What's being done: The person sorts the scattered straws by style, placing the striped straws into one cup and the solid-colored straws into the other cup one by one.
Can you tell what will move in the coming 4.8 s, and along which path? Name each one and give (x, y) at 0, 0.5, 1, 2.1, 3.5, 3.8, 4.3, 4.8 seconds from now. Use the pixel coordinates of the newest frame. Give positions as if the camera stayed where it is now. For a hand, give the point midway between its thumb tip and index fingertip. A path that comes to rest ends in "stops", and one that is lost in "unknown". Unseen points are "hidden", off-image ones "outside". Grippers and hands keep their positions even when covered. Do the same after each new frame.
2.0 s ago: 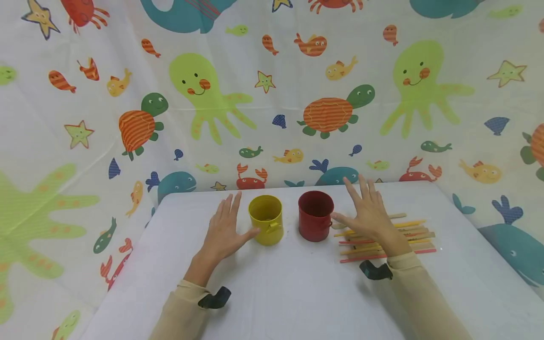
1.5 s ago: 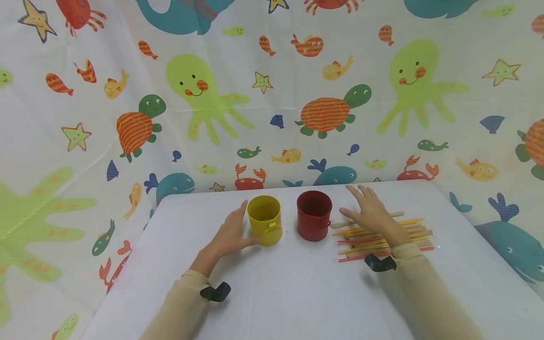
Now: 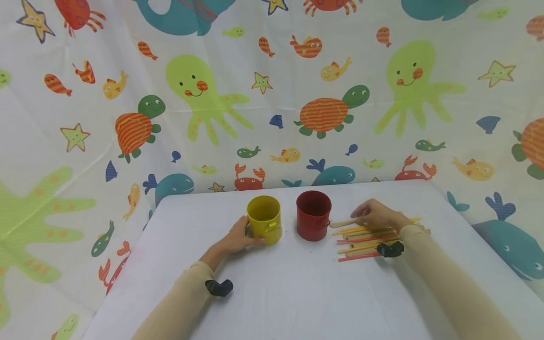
brown paper-wrapped straw: (365, 220) (364, 220) (366, 199) (354, 149) (286, 168) (273, 177) (267, 189) (268, 194)
right hand: (349, 221) (350, 222) (355, 200) (351, 146) (282, 155) (267, 169) (261, 185) (261, 186)

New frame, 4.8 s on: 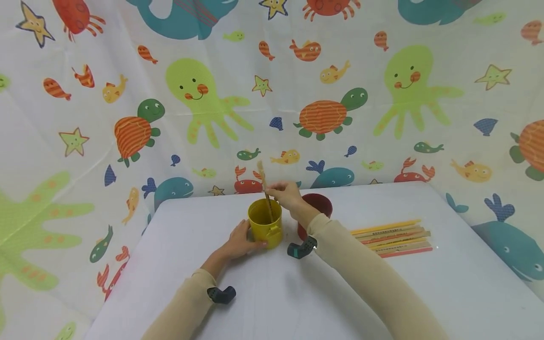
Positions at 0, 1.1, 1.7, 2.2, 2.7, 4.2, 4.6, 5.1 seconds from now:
brown paper-wrapped straw: (268, 196) (254, 201) stops
brown paper-wrapped straw: hidden hidden hidden hidden (381, 235) (382, 212) (379, 189) (361, 174)
right hand: (261, 189) (299, 189) (345, 196) (361, 217) (368, 233) (375, 213) (374, 186) (357, 169)

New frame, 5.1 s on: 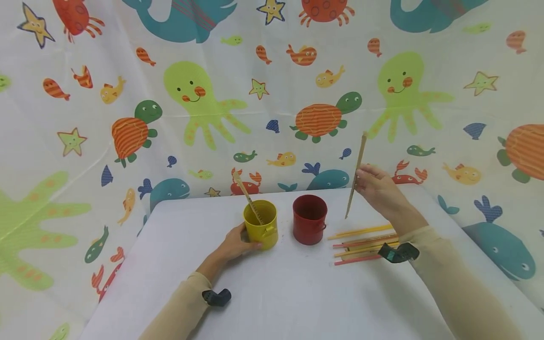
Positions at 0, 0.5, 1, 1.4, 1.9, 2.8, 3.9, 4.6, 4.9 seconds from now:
brown paper-wrapped straw: (355, 176) (327, 170) (294, 172) (272, 179) (261, 191) (257, 200) stops
right hand: (351, 170) (324, 164) (292, 163) (269, 172) (256, 185) (256, 186) (309, 194) (344, 216) (353, 227)

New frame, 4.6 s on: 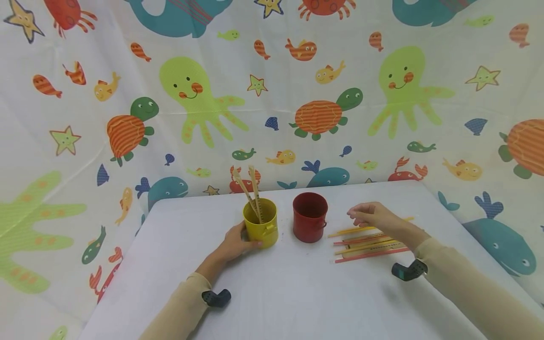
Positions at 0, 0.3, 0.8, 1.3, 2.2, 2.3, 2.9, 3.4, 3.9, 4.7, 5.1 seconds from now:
brown paper-wrapped straw: (380, 237) (380, 237) (380, 235) (380, 237) (380, 235) (380, 235) (382, 226) (379, 219) (368, 212) (342, 198) (324, 190)
right hand: (345, 214) (353, 225) (367, 234) (369, 237) (371, 237) (371, 237) (375, 228) (372, 222) (360, 212) (337, 201) (318, 190)

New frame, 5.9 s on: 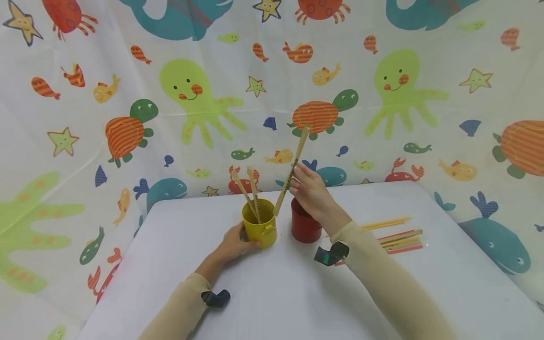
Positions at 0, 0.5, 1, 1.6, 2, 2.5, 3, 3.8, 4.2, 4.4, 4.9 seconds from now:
brown paper-wrapped straw: (291, 173) (270, 181) (267, 190) (264, 196) stops
right hand: (288, 166) (266, 178) (261, 187) (263, 187) (265, 182) (284, 191) (316, 201) (354, 224) (371, 244) (375, 246) (376, 248)

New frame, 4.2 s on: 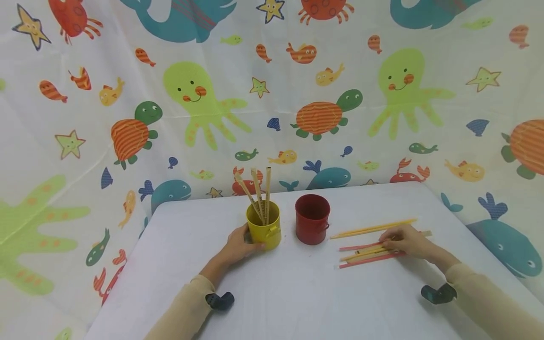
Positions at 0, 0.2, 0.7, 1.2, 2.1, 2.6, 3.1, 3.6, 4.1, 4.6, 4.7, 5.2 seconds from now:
brown paper-wrapped straw: (393, 243) (396, 243) (398, 245) (398, 245) (381, 221) (367, 205) (343, 198) (325, 185) (307, 178) (292, 177) (292, 176) (276, 182)
right hand: (376, 246) (380, 248) (382, 249) (382, 250) (368, 220) (361, 202) (337, 191) (322, 178) (306, 168) (292, 163) (290, 163) (275, 172)

